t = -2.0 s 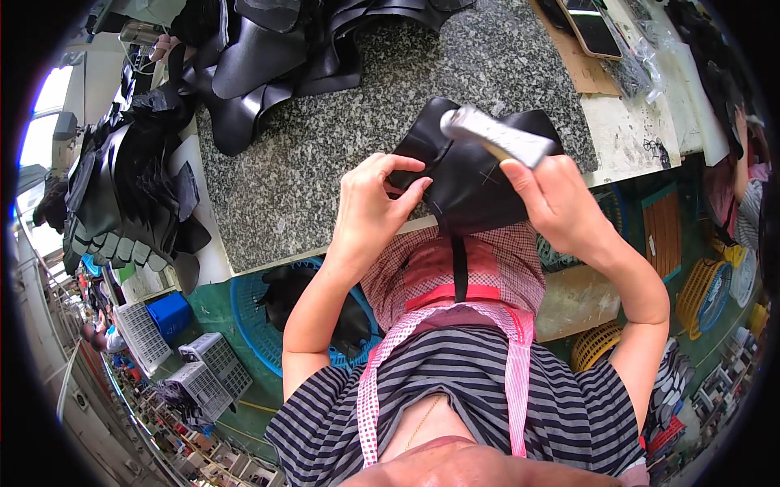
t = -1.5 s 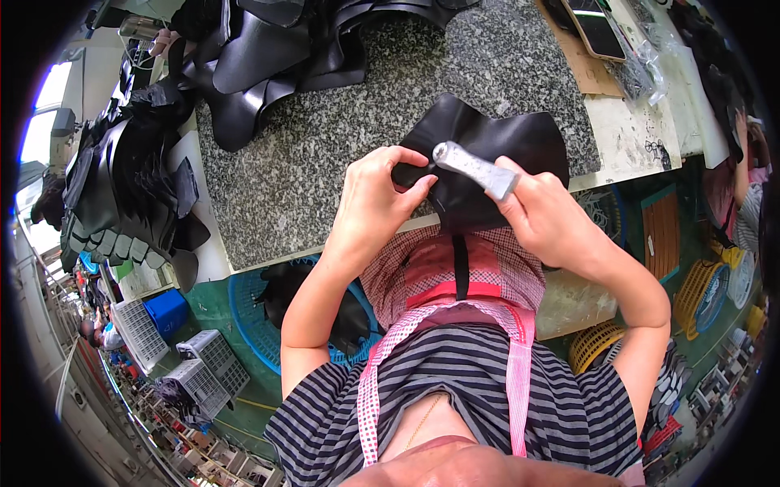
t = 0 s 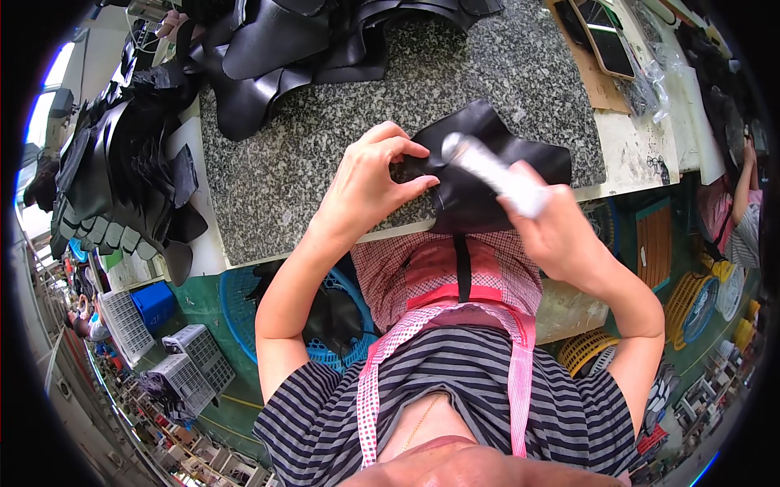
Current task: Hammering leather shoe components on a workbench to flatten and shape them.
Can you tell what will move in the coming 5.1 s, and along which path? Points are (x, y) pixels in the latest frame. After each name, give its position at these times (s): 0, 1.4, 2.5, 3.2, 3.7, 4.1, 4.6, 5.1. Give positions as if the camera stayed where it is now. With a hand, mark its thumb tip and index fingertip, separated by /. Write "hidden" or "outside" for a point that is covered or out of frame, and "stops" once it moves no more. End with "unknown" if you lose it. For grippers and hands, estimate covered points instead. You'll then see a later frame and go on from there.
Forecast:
metal hammer with wooden handle: (495, 174) (513, 154) hidden (506, 159) (480, 168) (570, 117) (535, 129) (383, 192)
black leather shoe upper: (485, 170) (504, 158) (511, 159) (505, 158) (510, 157) (510, 163) (426, 166) (340, 266)
left hand: (432, 181)/(424, 152) (446, 178)/(436, 148) (444, 155)/(444, 141) (455, 177)/(441, 131) (457, 181)/(443, 130) (483, 153)/(443, 69) (388, 119)/(409, 110) (270, 281)/(307, 259)
right hand: (502, 197)/(513, 192) (528, 176)/(530, 170) unknown

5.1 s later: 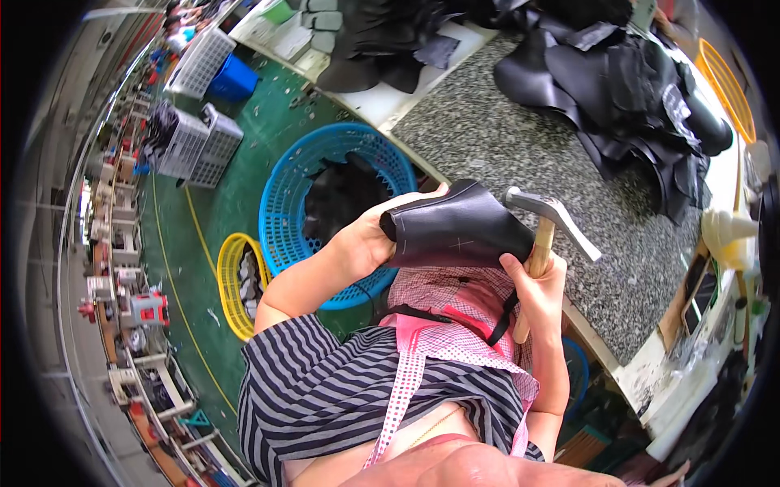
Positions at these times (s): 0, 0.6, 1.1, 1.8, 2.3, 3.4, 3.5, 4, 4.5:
metal hammer with wooden handle: (545, 228) (542, 255) (586, 304) (651, 292) (594, 301) (623, 276) (596, 277) (592, 284) (568, 279)
black leather shoe upper: (457, 228) (348, 205) hidden hidden hidden hidden hidden hidden hidden
black leather shoe upper: hidden hidden (626, 83) (550, 284) (556, 275) (559, 271) (553, 273) (555, 269) (556, 266)
left hand: (435, 176)/(455, 197) (323, 142)/(312, 128) (618, 93)/(632, 74) (583, 240)/(591, 228) (567, 257)/(576, 243) (550, 251)/(557, 234) (551, 254)/(555, 238) (549, 254)/(554, 238) (536, 252)/(542, 238)
right hand: (501, 256)/(525, 276) (508, 277)/(511, 268) (556, 312)/(555, 305) (644, 310)/(618, 309) (589, 317)/(584, 309) (613, 292)/(610, 297) (592, 295)/(592, 301) (582, 293)/(586, 297) (568, 295)/(575, 300)

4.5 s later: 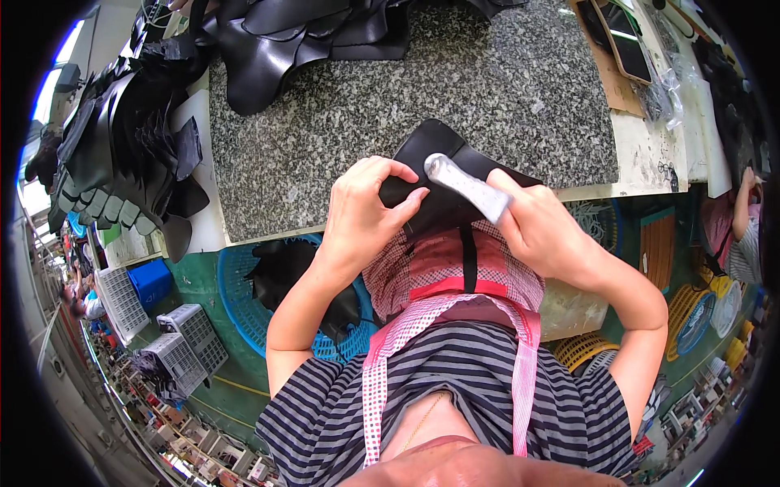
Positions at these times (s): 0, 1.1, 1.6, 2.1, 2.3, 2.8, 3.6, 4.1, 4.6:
metal hammer with wooden handle: (468, 187) (530, 150) (525, 166) (527, 163) (526, 163) (539, 168) (562, 125) (520, 176) (521, 175)
black leather shoe upper: (448, 183) (514, 171) (514, 170) (511, 170) (511, 170) (508, 170) (501, 177) (489, 165) (499, 164)
left hand: (419, 193)/(408, 178) (472, 168)/(463, 149) (472, 169)/(458, 141) (454, 165)/(458, 152) (465, 176)/(460, 151) (466, 177)/(458, 138) (462, 172)/(471, 154) (442, 173)/(441, 158) (444, 163)/(443, 141)
right hand: (482, 204)/(497, 195) (534, 170)/(540, 168) (533, 187)/(539, 182) (531, 186)/(532, 174) (531, 186)/(531, 172) (544, 189)/(544, 179) (571, 153)/(550, 152) (525, 198)/(524, 192) (529, 193)/(530, 190)

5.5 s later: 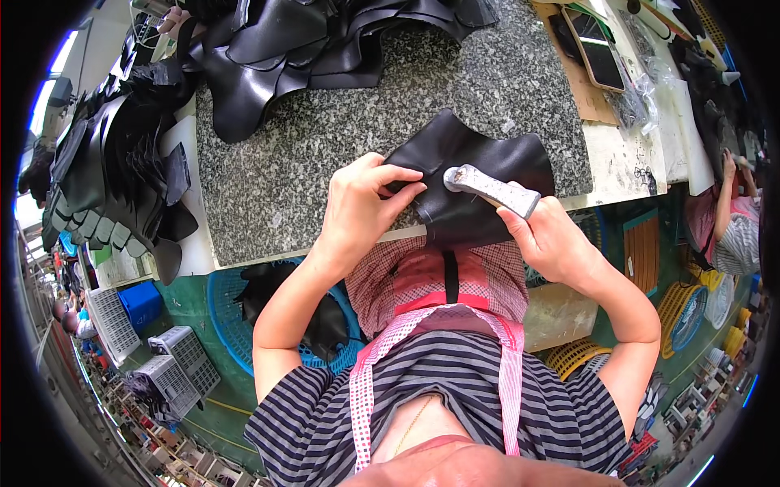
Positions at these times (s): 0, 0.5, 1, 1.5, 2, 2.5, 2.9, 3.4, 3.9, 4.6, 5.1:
metal hammer with wooden handle: (492, 191) (476, 166) (475, 183) (472, 186) (453, 178) (542, 169) (514, 205) (514, 206) (491, 186) (504, 189) (475, 187)
black leather shoe upper: (469, 180) (460, 184) (466, 181) (463, 180) (466, 181) (486, 177) (499, 173) (497, 175) (501, 174) (497, 176) (499, 170)
left hand: (417, 186)/(415, 171) (419, 188)/(410, 169) (401, 183)/(406, 172) (405, 189)/(403, 170) (409, 189)/(401, 163) (438, 189)/(427, 167) (434, 177)/(439, 164) (439, 188)/(437, 165) (444, 192)/(439, 158) (447, 195)/(440, 152) (447, 197)/(436, 146)
right hand: (501, 208)/(504, 206) (490, 187)/(491, 173) (479, 202)/(485, 195) (479, 206)/(485, 194) (470, 194)/(485, 188) (541, 195)/(535, 194) (521, 227)/(529, 215) (521, 226)/(530, 214) (506, 207)/(509, 195) (505, 208)/(517, 201) (492, 204)/(506, 198)

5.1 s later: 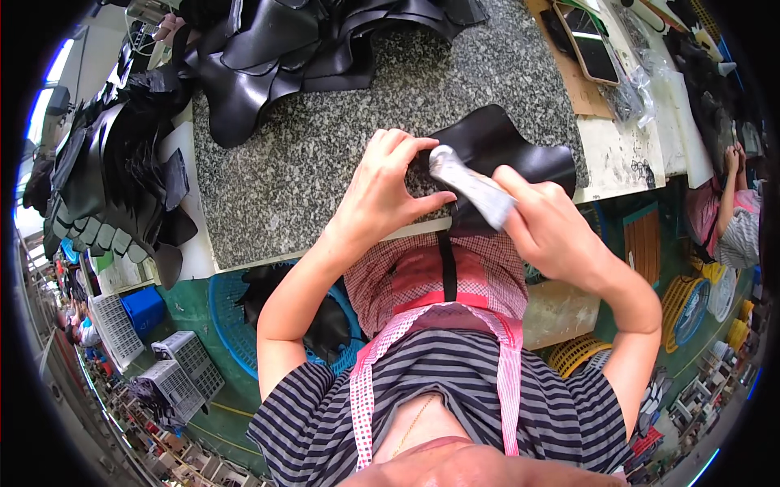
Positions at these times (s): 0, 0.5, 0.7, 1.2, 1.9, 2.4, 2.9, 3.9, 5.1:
metal hammer with wooden handle: (472, 186) (567, 138) (545, 138) (371, 181) (302, 287) (576, 293) (669, 342) (311, 43) (502, 198)
black leather shoe upper: (497, 168) (493, 181) (469, 177) (339, 255) (327, 356) (286, 321) hidden hidden hidden
black leather shoe upper: hidden hidden hidden hidden hidden hidden hidden (301, 135) (449, 205)
black leather shoe upper: hidden hidden hidden hidden hidden hidden hidden (222, 30) (281, 65)
left hand: (444, 197)/(433, 145) (488, 158)/(471, 113) (476, 133)/(474, 142) (297, 233)/(330, 236) (281, 357)/(300, 328) (218, 308)/(193, 306) (322, 40)/(287, 3) (159, 78)/(168, 91) (440, 179)/(425, 164)
right hand: (490, 203)/(504, 197) (525, 176)/(541, 137) (497, 196)/(511, 138) (356, 249)/(374, 225) (316, 334)/(329, 314) (533, 330)/(539, 219) (620, 407)/(702, 320) (312, 87)/(327, 59) (513, 221)/(509, 212)

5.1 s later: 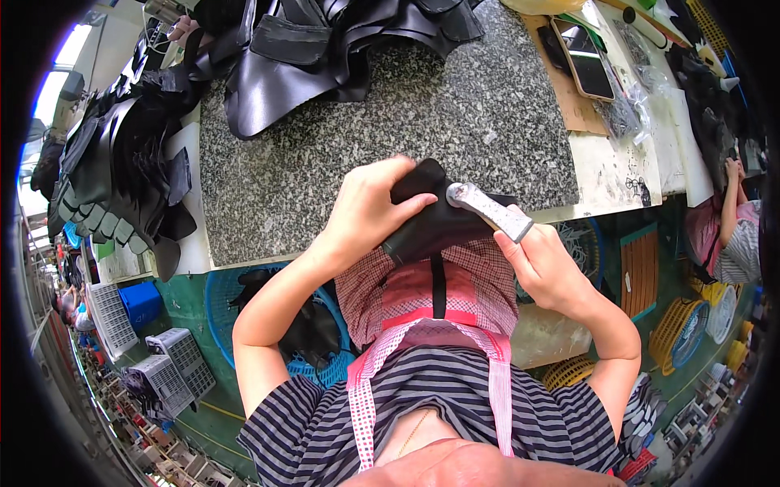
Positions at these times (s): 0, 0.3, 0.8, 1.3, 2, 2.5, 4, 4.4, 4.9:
metal hammer with wooden handle: (489, 212) (491, 208) (494, 202) (479, 169) (456, 197) (497, 171) (523, 162) (479, 195) (500, 188)
black leather shoe upper: (436, 217) (435, 219) (436, 220) (439, 216) (426, 217) (458, 208) (455, 202) (459, 201) (447, 202)
left hand: (429, 192)/(415, 177) (428, 200)/(430, 186) (426, 196)/(415, 175) (428, 195)/(416, 175) (414, 216)/(401, 199) (440, 190)/(431, 174) (423, 205)/(415, 181) (424, 201)/(421, 175) (416, 198)/(409, 183)
right hand: (498, 234)/(496, 226) (498, 229)/(494, 219) (501, 224)/(493, 212) (493, 198)/(496, 190) (472, 217)/(483, 208) (499, 202)/(508, 196) (503, 199)/(506, 187) (485, 219)/(491, 196) (493, 215)/(494, 203)

